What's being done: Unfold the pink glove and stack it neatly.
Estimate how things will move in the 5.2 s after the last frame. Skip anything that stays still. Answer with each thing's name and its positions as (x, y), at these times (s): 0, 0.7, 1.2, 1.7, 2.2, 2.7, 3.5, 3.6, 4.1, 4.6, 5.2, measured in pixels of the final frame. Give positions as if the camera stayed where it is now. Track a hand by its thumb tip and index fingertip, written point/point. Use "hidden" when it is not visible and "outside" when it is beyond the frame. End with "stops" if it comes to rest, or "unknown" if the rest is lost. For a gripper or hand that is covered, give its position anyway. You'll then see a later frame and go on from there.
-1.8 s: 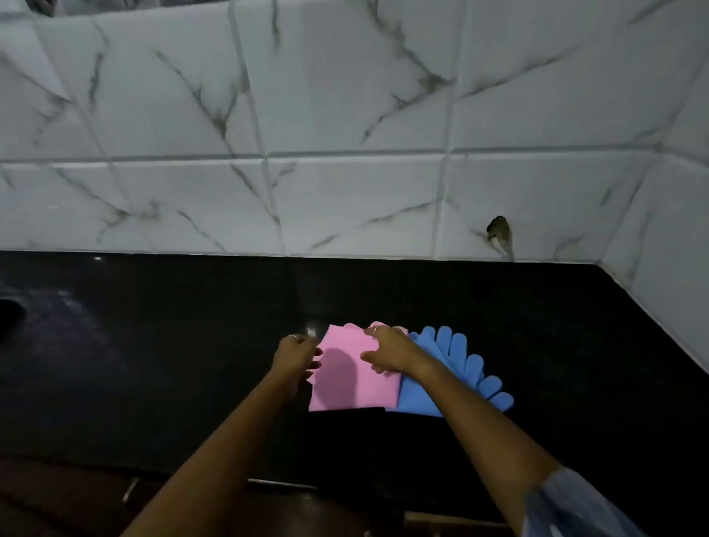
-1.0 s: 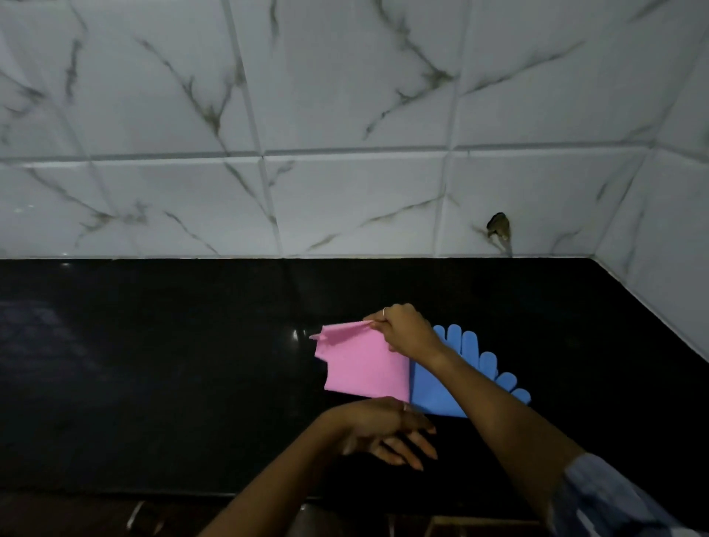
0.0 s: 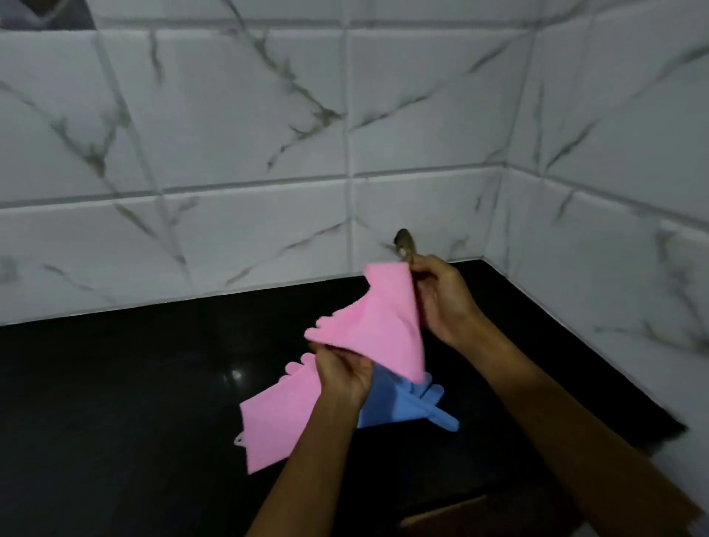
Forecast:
pink rubber glove: (379, 323) (502, 377) (494, 379) (493, 374) (483, 360) (483, 360) (483, 360) (483, 360) (483, 360) (483, 360) hidden
pink rubber glove: (281, 416) (281, 416) (281, 416) (281, 416) (281, 416) (281, 416) (280, 394) (278, 389) (361, 384) (457, 385) (484, 373)
left hand: (326, 322)/(336, 308) (471, 330)/(465, 319) (464, 334)/(451, 324) (441, 325)/(409, 312) (367, 325)/(353, 316) (257, 355)/(254, 351) (324, 435)/(342, 424) (332, 422)/(349, 416) unknown
right hand: (404, 263)/(399, 259) (539, 394)/(533, 366) (532, 395)/(516, 378) (531, 373)/(520, 365) (451, 371)/(439, 363) (307, 383)/(302, 367) (274, 347)/(286, 348) (274, 334)/(288, 330) (363, 344)/(359, 325) (476, 380)/(468, 374) (510, 375)/(502, 373)

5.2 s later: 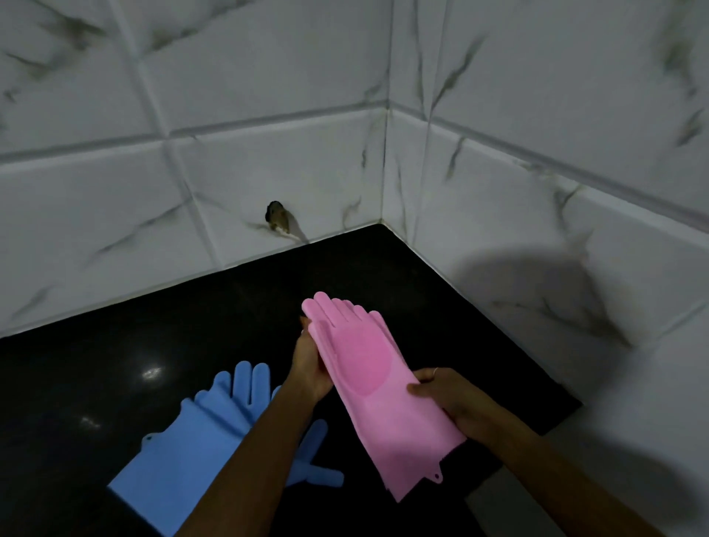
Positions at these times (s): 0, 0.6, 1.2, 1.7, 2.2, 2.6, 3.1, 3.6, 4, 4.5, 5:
pink rubber glove: hidden hidden hidden hidden hidden hidden hidden (396, 406) (378, 382) (374, 383) (378, 378)
pink rubber glove: (379, 390) (380, 385) (382, 386) (382, 386) (371, 370) (359, 358) (369, 366) (362, 360) (327, 377) (327, 376) (360, 332)
left hand: (329, 309)/(343, 314) (330, 300)/(337, 312) (364, 345)/(311, 335) (361, 382)/(323, 360) (370, 418)/(354, 402) (369, 408)/(350, 395) (360, 399)/(348, 397) (336, 386)/(351, 409) (335, 380)/(351, 416) (343, 384)/(319, 371) (349, 376)/(327, 370)
right hand: (407, 389)/(400, 386) (415, 386)/(411, 385) (423, 391)/(425, 388) (426, 393)/(428, 393) (419, 380)/(431, 377) (403, 458)/(395, 410) (420, 427)/(404, 428) (392, 376)/(383, 367) (355, 337)/(355, 334) (378, 335)/(380, 318) (398, 372)/(411, 347)

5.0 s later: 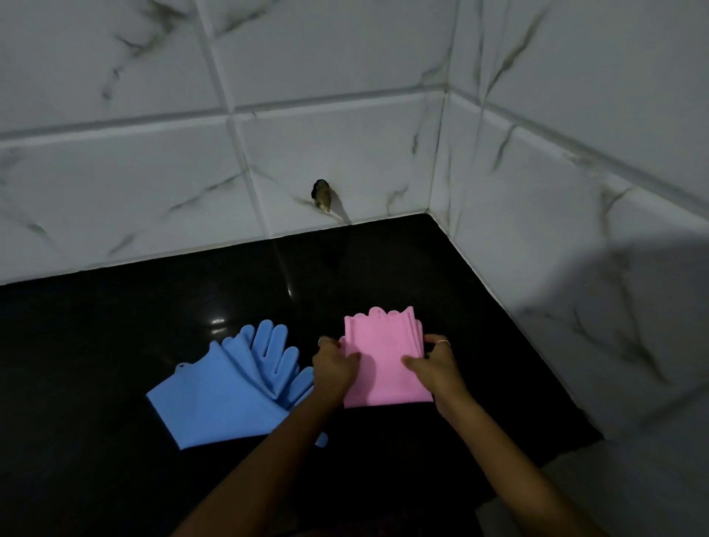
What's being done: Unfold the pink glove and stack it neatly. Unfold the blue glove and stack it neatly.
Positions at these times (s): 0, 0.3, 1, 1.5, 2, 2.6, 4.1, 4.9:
pink rubber glove: (384, 361) (427, 365) (454, 376) (462, 375) stops
pink rubber glove: (377, 314) (416, 317) (419, 364) stops
blue rubber glove: (216, 401) (216, 401) (216, 401) (216, 401) (135, 426) (65, 459) (269, 411) (283, 398)
left hand: (354, 352)/(336, 342) (401, 357)/(383, 347) (396, 355)/(386, 343) (228, 375)/(227, 364) (152, 398)/(152, 414) (73, 448)/(67, 466) (267, 375)/(268, 357) (272, 349)/(243, 336)
right hand: (403, 359)/(424, 339) (453, 365)/(471, 342) (469, 357)/(485, 330) (264, 386)/(267, 370) (180, 414)/(191, 400) (145, 395)/(141, 407) (317, 403)/(327, 378) (335, 395)/(335, 372)

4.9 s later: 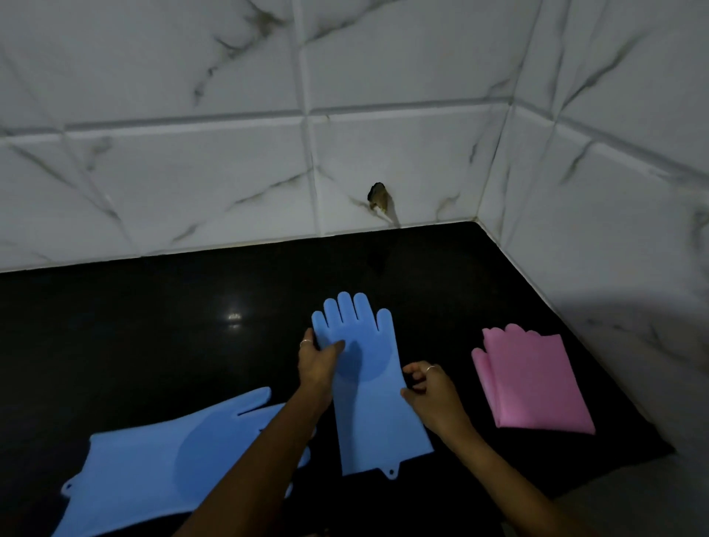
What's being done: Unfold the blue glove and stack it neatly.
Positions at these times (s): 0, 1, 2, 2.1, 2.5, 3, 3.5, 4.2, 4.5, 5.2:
blue rubber glove: (368, 387) (343, 394) (343, 394) (343, 394) (343, 394) (343, 394) hidden hidden hidden hidden
blue rubber glove: (183, 463) (128, 499) (77, 528) (68, 534) outside outside (345, 391) (377, 370) (384, 377) (390, 385)
left hand: (343, 342)/(310, 328) (137, 428)/(134, 412) unknown
right hand: (403, 390)/(401, 369) (237, 446)/(242, 405) unknown

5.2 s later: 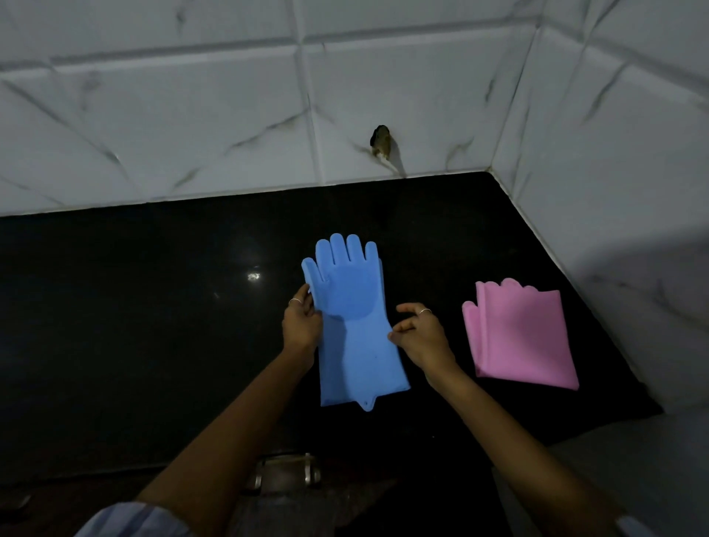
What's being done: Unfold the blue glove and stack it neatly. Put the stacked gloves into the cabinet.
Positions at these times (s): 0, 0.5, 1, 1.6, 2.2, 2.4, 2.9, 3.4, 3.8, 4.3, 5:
blue rubber glove: hidden hidden hidden hidden (347, 386) (352, 360) (353, 332) stops
blue rubber glove: (354, 326) (356, 328) (355, 331) (350, 317) (352, 332) (330, 307) (305, 326) (305, 326) (305, 327) (302, 331) (311, 318)
left hand: (324, 311)/(306, 285) (325, 320)/(307, 291) (331, 350)/(313, 333) (336, 351)/(331, 355) (309, 332)/(324, 348) (311, 345)/(320, 351) (331, 342)/(324, 354) (325, 340)/(322, 347) (324, 340)/(320, 345) (325, 346)/(320, 350) (346, 320)/(328, 328)
right hand: (389, 336)/(397, 309) (391, 339)/(397, 319) (392, 348)/(395, 336) (358, 400)/(357, 359) (356, 379)/(356, 378) (345, 328)/(348, 333) (347, 289)/(346, 279) (361, 281)/(363, 271) (396, 337)/(393, 350) (394, 362)/(401, 370) (368, 316)/(380, 315)

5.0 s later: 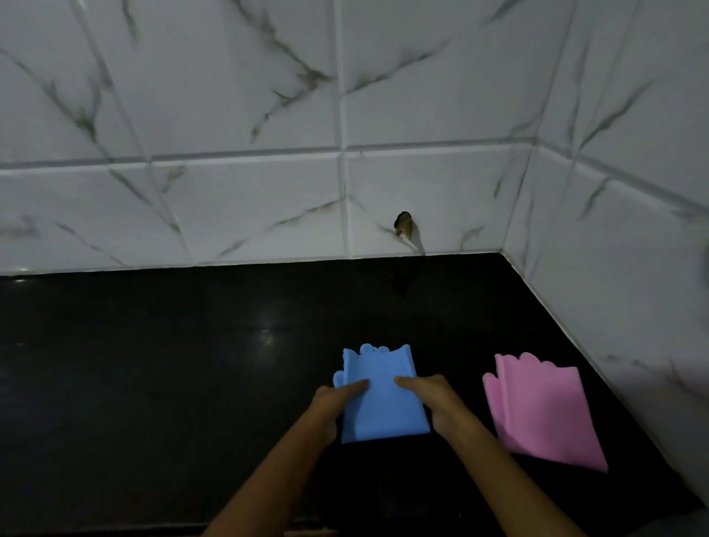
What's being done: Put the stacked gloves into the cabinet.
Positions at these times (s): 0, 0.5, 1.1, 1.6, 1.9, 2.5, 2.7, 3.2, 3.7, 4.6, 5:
pink rubber glove: (546, 410) (546, 410) (546, 410) (546, 410) (569, 448) (367, 460) (305, 462) (300, 467) stops
blue rubber glove: (382, 395) (494, 400) (549, 402) (545, 412) (547, 406) (367, 405) (309, 406) (309, 411) (301, 411) stops
blue rubber glove: (340, 379) (442, 370) (502, 365) (497, 373) (499, 368) (321, 379) (262, 385) (262, 388) (253, 401) stops
left hand: (373, 383)/(353, 391) (486, 388)/(473, 379) (530, 378)/(507, 386) (529, 389)/(473, 378) (541, 389)/(516, 391) (362, 394)/(348, 397) (301, 395)/(296, 401) (292, 398)/(261, 395) (261, 500)/(251, 468) outside outside
right hand: (393, 380)/(404, 381) (509, 380)/(503, 373) (563, 382)/(563, 389) (558, 394)/(584, 396) (561, 391)/(560, 399) (376, 390)/(382, 382) (317, 391)/(332, 383) (320, 397)/(355, 384) (343, 533)/outside outside outside

